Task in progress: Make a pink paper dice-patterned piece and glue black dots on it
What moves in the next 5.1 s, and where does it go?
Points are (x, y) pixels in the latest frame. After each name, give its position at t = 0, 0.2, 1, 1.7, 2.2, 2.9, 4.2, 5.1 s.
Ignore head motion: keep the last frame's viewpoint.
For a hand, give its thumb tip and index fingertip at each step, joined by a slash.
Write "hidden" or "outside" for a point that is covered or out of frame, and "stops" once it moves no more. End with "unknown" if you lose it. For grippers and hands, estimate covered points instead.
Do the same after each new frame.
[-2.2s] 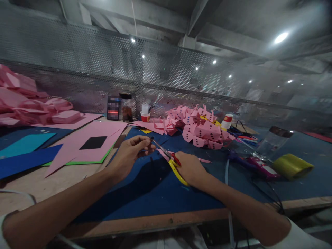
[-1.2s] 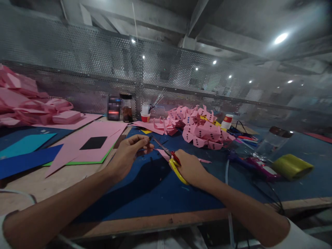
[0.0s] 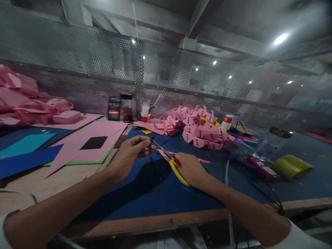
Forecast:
red and yellow scissors: (172, 158) (172, 158) (172, 157) (172, 157) (172, 157) (175, 154) (177, 150) (185, 143)
notched pink paper cutout: (165, 156) (165, 156) (165, 156) (165, 156) (165, 156) (165, 156) (165, 156) (178, 155)
left hand: (152, 140)/(151, 143) (152, 140)/(151, 141) (151, 140)/(151, 143) (152, 141)/(151, 145) (152, 141)/(152, 145) (152, 140)/(153, 142) (157, 151)/(157, 150) (161, 158)/(162, 153)
right hand: (172, 162)/(176, 164) (172, 162)/(176, 164) (173, 159)/(176, 161) (174, 160)/(178, 161) (173, 161)/(177, 161) (174, 158)/(178, 161) (178, 154)/(181, 157) (183, 149)/(190, 153)

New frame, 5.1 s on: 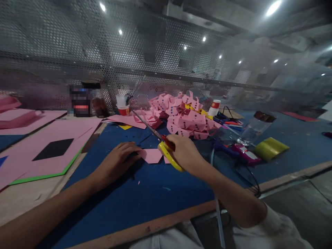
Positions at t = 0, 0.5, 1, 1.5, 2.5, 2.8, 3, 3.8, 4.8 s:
red and yellow scissors: (163, 141) (165, 139) (178, 127) (173, 129) (178, 153) stops
notched pink paper cutout: (157, 156) (156, 155) (150, 144) (124, 108) (148, 129) (154, 144) (154, 144) (152, 141) (136, 148)
left hand: (141, 157)/(144, 151) (138, 154)/(140, 152) (125, 145)/(124, 142) (103, 131)/(99, 128) (126, 146)/(124, 147) (132, 152)/(132, 153) (131, 152)/(131, 153) (127, 147)/(128, 146) (138, 160)/(137, 160)
right hand: (163, 147)/(171, 151) (165, 142)/(172, 147) (170, 132)/(180, 136) (167, 134)/(176, 137) (169, 125)/(164, 127) (170, 126)/(164, 128) (174, 123)/(163, 127) (173, 123)/(168, 125) (145, 170)/(140, 167)

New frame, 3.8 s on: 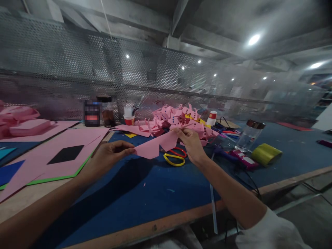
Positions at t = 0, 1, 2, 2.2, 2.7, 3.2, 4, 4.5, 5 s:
notched pink paper cutout: (157, 144) (145, 148) (143, 146) (143, 145) (147, 140) (148, 139) (139, 136) (142, 140) (143, 142)
left hand: (136, 150)/(135, 149) (145, 161)/(144, 161) (145, 165)/(143, 159) (146, 165)/(142, 161) (149, 168)/(146, 162) (149, 165)/(148, 162) (144, 157)/(142, 159) (147, 162)/(146, 165) (145, 158)/(144, 163)
right hand: (176, 128)/(171, 130) (151, 169)/(147, 166) (151, 167)/(148, 165) (150, 168)/(149, 165) (150, 166)/(152, 164) (150, 165)/(154, 162) (147, 164)/(151, 163) (148, 165)/(152, 171) (147, 164)/(146, 170)

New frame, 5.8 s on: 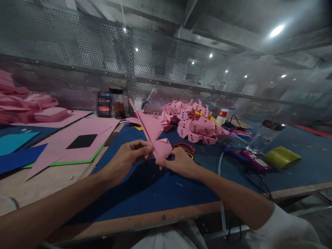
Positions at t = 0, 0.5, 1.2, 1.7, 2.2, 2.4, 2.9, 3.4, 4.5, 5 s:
notched pink paper cutout: (155, 137) (155, 137) (154, 139) (158, 149) (163, 165) (162, 167) (156, 177) (153, 182) (158, 181) (160, 179)
left hand: (154, 148)/(152, 150) (154, 148)/(153, 149) (153, 147)/(151, 150) (157, 155)/(153, 156) (162, 166)/(159, 168) (162, 162)/(159, 166) (160, 155)/(156, 160) (157, 156)/(153, 161) (159, 155)/(157, 159) (160, 156)/(157, 162)
right hand: (157, 162)/(161, 169) (156, 163)/(163, 170) (155, 165)/(160, 171) (166, 142)/(165, 141) (167, 141)/(170, 145) (165, 144)/(168, 147) (160, 149)/(163, 153) (158, 153)/(160, 154) (163, 153)/(158, 155) (160, 152)/(162, 153)

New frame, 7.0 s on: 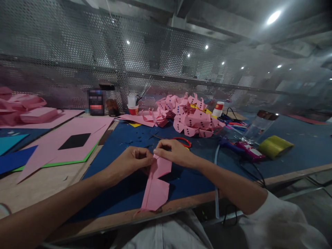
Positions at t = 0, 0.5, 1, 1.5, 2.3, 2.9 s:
notched pink paper cutout: (156, 178) (156, 175) (156, 172) (156, 173) (155, 167) (155, 166)
right hand: (154, 151)/(158, 155) (154, 150)/(161, 155) (157, 145)/(165, 154) (153, 153)/(160, 155) (159, 141)/(170, 148) (161, 136)/(172, 145)

